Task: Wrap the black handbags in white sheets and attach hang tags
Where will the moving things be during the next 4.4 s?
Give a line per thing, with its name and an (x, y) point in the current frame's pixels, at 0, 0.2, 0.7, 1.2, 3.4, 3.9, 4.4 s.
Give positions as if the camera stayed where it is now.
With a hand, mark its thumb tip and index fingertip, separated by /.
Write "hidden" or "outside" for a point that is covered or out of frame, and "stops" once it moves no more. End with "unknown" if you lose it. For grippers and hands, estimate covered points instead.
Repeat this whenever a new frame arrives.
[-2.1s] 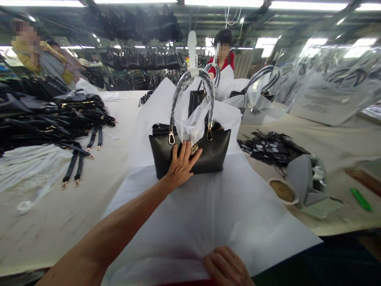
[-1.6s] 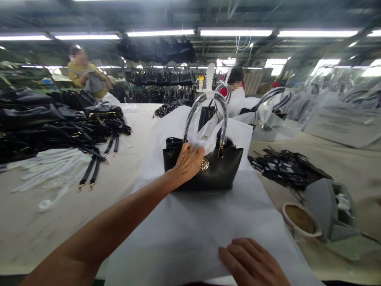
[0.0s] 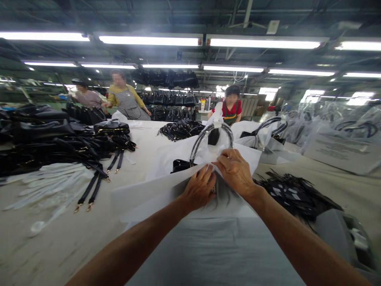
left hand: (215, 194)/(215, 174) (215, 192)/(214, 173) (215, 190)/(211, 180) (208, 193)/(215, 186) (203, 202)/(210, 192) (204, 205)/(208, 195) (203, 202)/(206, 194)
right hand: (215, 160)/(218, 164) (213, 157)/(215, 161) (214, 181)/(210, 181) (210, 189)/(201, 186) unknown

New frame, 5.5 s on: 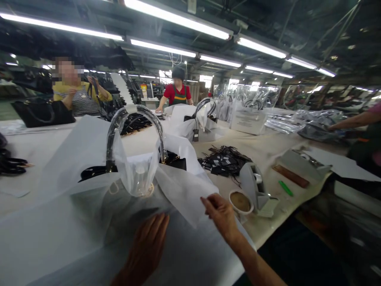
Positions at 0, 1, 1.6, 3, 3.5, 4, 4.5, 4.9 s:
black hang tag with cord: hidden hidden (220, 189) outside (170, 278) (160, 272) (143, 270) (155, 263)
left hand: (162, 230)/(167, 216) (169, 233)/(171, 224) (170, 237)/(173, 232) (183, 233)/(186, 237) (177, 221)/(176, 224) (158, 212)/(160, 215) (145, 211)/(147, 215) (129, 205)/(132, 193)
right hand: (201, 197)/(203, 205) (237, 162)/(235, 160) (236, 172)/(231, 168) (191, 230)/(192, 226) (178, 251)/(183, 222) (174, 242)/(174, 230) (156, 228)/(153, 231) (150, 207)/(155, 211)

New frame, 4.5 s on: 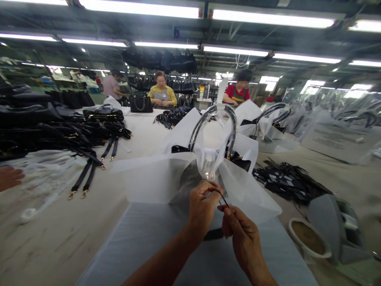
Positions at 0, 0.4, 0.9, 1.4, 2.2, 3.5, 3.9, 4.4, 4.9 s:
black hang tag with cord: (214, 234) (226, 234) (213, 195) (209, 186) (210, 182) (207, 195) (194, 188) (199, 162) (188, 159)
left hand: (221, 190)/(221, 195) (206, 181)/(209, 172) (191, 147)/(196, 146) (190, 151)/(198, 148) (179, 152)/(184, 154) (182, 168)/(185, 169) (186, 175)/(176, 175) (181, 178)/(183, 175) (171, 174)/(177, 169)
right hand: (225, 209)/(217, 210) (228, 189)/(223, 195) (205, 153)/(205, 162) (197, 149)/(196, 154) (195, 159)/(194, 158) (194, 174)/(194, 166) (195, 187)/(194, 178) (196, 170)/(201, 170) (185, 165)/(192, 169)

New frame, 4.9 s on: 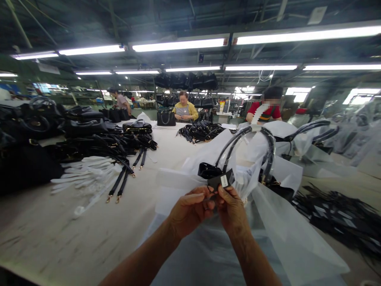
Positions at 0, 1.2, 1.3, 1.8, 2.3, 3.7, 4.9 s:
black hang tag with cord: (221, 181) (224, 182) (224, 183) (216, 184) (205, 203) (206, 235) (211, 220)
left hand: (206, 196)/(211, 190) (217, 199)/(218, 186) (216, 197)/(218, 186) (210, 199)/(213, 192) (201, 216)/(204, 209) (200, 262)/(204, 250) (220, 168)/(227, 155)
right hand: (219, 187)/(224, 191) (219, 194)/(219, 198) (220, 197)/(220, 198) (217, 204)/(219, 196) (217, 202)/(217, 197) (219, 201)/(219, 208) (229, 235)/(226, 240)

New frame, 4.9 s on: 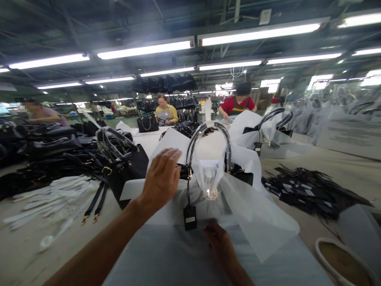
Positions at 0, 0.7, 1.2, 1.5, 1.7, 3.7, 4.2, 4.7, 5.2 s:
black handbag with gold emblem: (211, 195) (214, 195) (216, 190) (211, 171) (206, 160) (207, 136) stops
white wrapping sheet: (211, 199) (214, 198) (218, 192) (213, 174) (208, 164) (204, 137) stops
black hang tag with cord: (190, 218) (190, 218) (190, 218) (194, 194) (199, 182) (212, 142) stops
black handbag with gold clasps: (126, 173) (126, 173) (126, 173) (126, 173) (126, 173) (126, 173) (126, 173) (129, 179) (130, 227)
left hand: (179, 167)/(184, 154) (209, 191)/(211, 174) (215, 138)/(208, 135) (203, 112)/(197, 112) (198, 111)/(192, 110) (208, 164)/(205, 157) (124, 133)/(109, 129) (122, 132)/(113, 134) (123, 117)/(119, 121)

